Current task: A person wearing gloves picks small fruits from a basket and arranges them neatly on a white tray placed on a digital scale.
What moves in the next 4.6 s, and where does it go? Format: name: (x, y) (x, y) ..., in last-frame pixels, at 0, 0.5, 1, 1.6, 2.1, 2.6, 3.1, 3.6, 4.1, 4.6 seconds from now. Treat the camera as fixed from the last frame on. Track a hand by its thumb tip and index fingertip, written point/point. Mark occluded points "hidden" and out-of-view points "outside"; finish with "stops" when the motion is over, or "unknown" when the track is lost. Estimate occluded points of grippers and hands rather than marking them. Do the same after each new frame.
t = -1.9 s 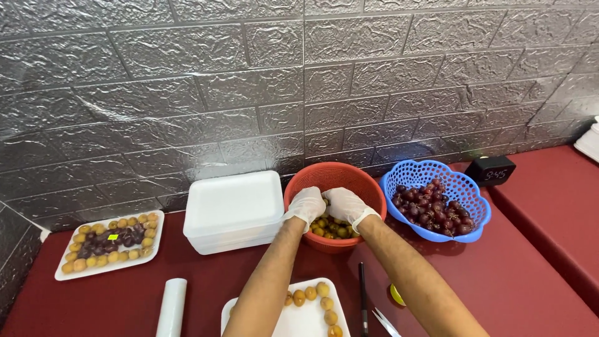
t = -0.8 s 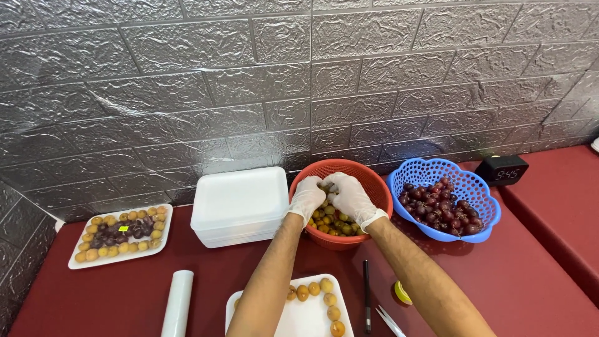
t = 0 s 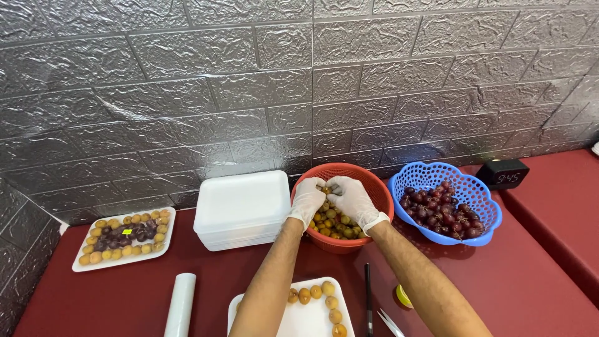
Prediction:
small yellow-orange fruit: (326, 189) (326, 188) (330, 186) (327, 214) (306, 263) (282, 314) outside outside outside outside
left hand: (320, 194)/(326, 185) (321, 194)/(327, 184) (326, 191)/(331, 180) (321, 218)/(326, 207) (302, 269)/(306, 252) (278, 321)/(281, 301) outside outside outside outside
right hand: (328, 197)/(324, 186) (328, 197)/(327, 185) (330, 196)/(331, 182) (328, 227)/(329, 209) (303, 282)/(304, 261) (279, 334)/(276, 310) outside outside outside outside

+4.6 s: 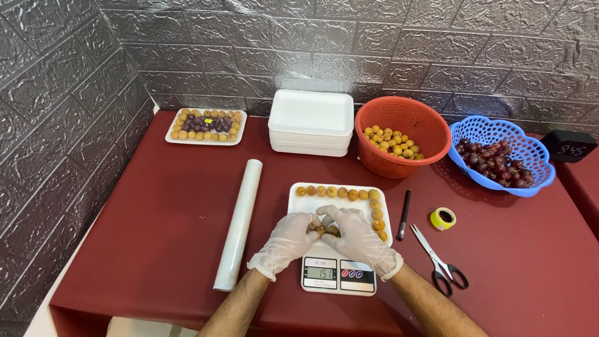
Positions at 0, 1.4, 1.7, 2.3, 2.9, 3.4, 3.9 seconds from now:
left hand: (318, 239)/(320, 230) (318, 223)/(318, 216) (330, 194)/(331, 191) (389, 124)/(390, 131) (395, 116)/(394, 122) (387, 126)/(385, 128) (385, 130)/(383, 132)
right hand: (324, 240)/(318, 218) (334, 234)/(327, 211) (356, 196)/(346, 182) (403, 129)/(401, 121) (397, 126)/(394, 123) (393, 128)/(388, 127) (393, 128)/(389, 127)

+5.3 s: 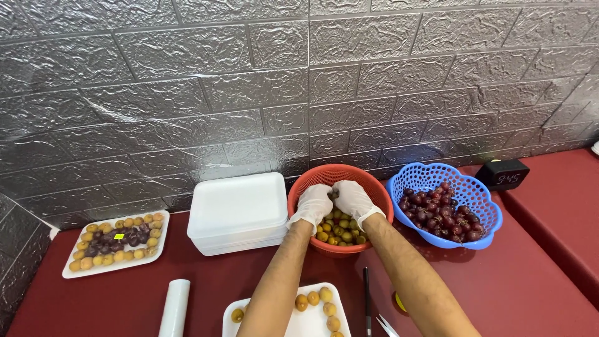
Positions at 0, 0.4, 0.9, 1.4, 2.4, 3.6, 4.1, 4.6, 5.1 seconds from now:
small yellow-orange fruit: hidden (333, 194) (331, 191) (331, 191) (332, 185) (312, 246) (281, 305) outside outside
left hand: (324, 198)/(333, 193) (324, 196)/(332, 189) (325, 194)/(331, 189) (326, 193)/(330, 188) (328, 187)/(331, 181) (307, 250)/(311, 239) (276, 313)/(280, 300) outside outside
right hand: (335, 198)/(332, 194) (329, 203)/(332, 191) (330, 203)/(332, 188) (332, 201)/(333, 189) (334, 193)/(333, 181) (312, 262)/(312, 241) (283, 326)/(278, 302) outside outside

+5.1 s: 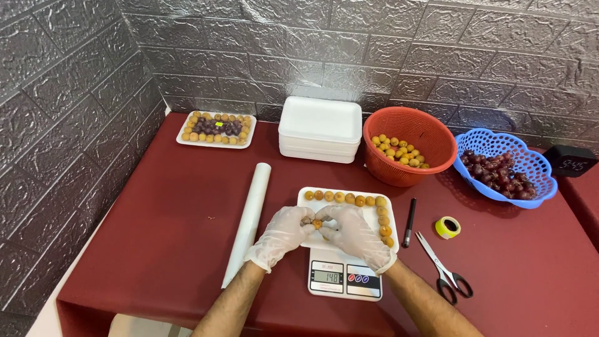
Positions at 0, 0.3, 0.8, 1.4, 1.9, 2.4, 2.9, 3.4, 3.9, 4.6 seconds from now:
small yellow-orange fruit: (317, 224) (315, 228) (316, 231) (316, 234) (316, 234) (312, 232) stops
left hand: (313, 231)/(317, 220) (313, 234)/(313, 225) (313, 239)/(312, 231) (315, 242)/(314, 234) (313, 244)/(312, 235) (312, 238)/(311, 231) (310, 238)/(309, 232) (306, 234)/(301, 230) (309, 236)/(306, 230) (305, 239)/(306, 234)
right hand: (321, 233)/(316, 223) (318, 241)/(316, 228) (318, 241)/(317, 223) (327, 243)/(323, 223) (330, 247)/(323, 223) (337, 235)/(332, 217) stops

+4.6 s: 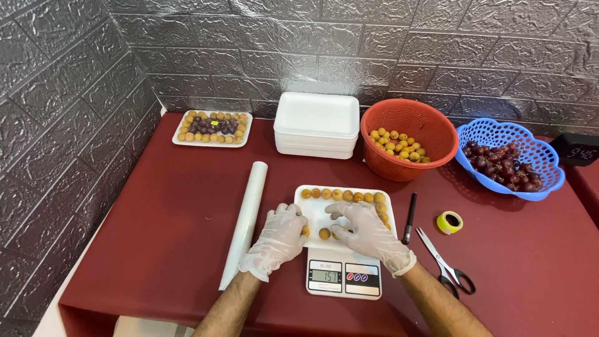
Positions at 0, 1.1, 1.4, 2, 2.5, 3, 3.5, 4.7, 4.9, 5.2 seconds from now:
left hand: (302, 238)/(304, 233) (354, 178)/(352, 175) (394, 150)/(389, 153) (413, 122)/(410, 131) (404, 122)/(405, 129) (401, 130)/(398, 132) (401, 130)/(394, 124) (397, 123)/(402, 117) stops
right hand: (334, 232)/(328, 218) (371, 184)/(364, 174) (403, 153)/(399, 145) (420, 128)/(418, 122) (411, 130)/(404, 130) (403, 140)/(402, 140) (401, 138)/(403, 136) (405, 128)/(407, 117) (404, 128)/(407, 116) (400, 130)/(405, 118)

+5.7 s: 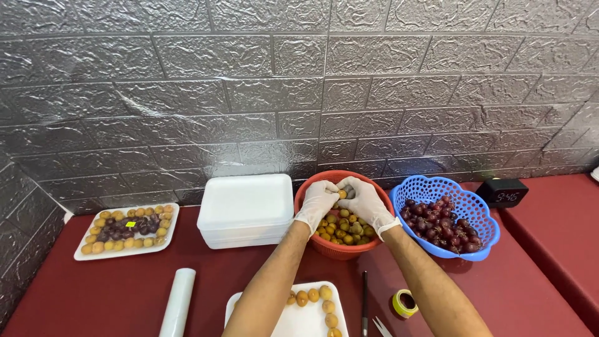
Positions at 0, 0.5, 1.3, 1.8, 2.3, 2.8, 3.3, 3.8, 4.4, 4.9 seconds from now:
small yellow-orange fruit: (342, 194) (336, 204) (302, 272) outside outside outside outside outside hidden hidden
left hand: (338, 195)/(339, 190) (331, 205)/(333, 199) (300, 274)/(302, 263) outside/(258, 334) outside outside outside outside outside outside
right hand: (337, 205)/(338, 189) (334, 217)/(335, 200) (300, 290)/(297, 267) outside outside outside outside outside outside outside

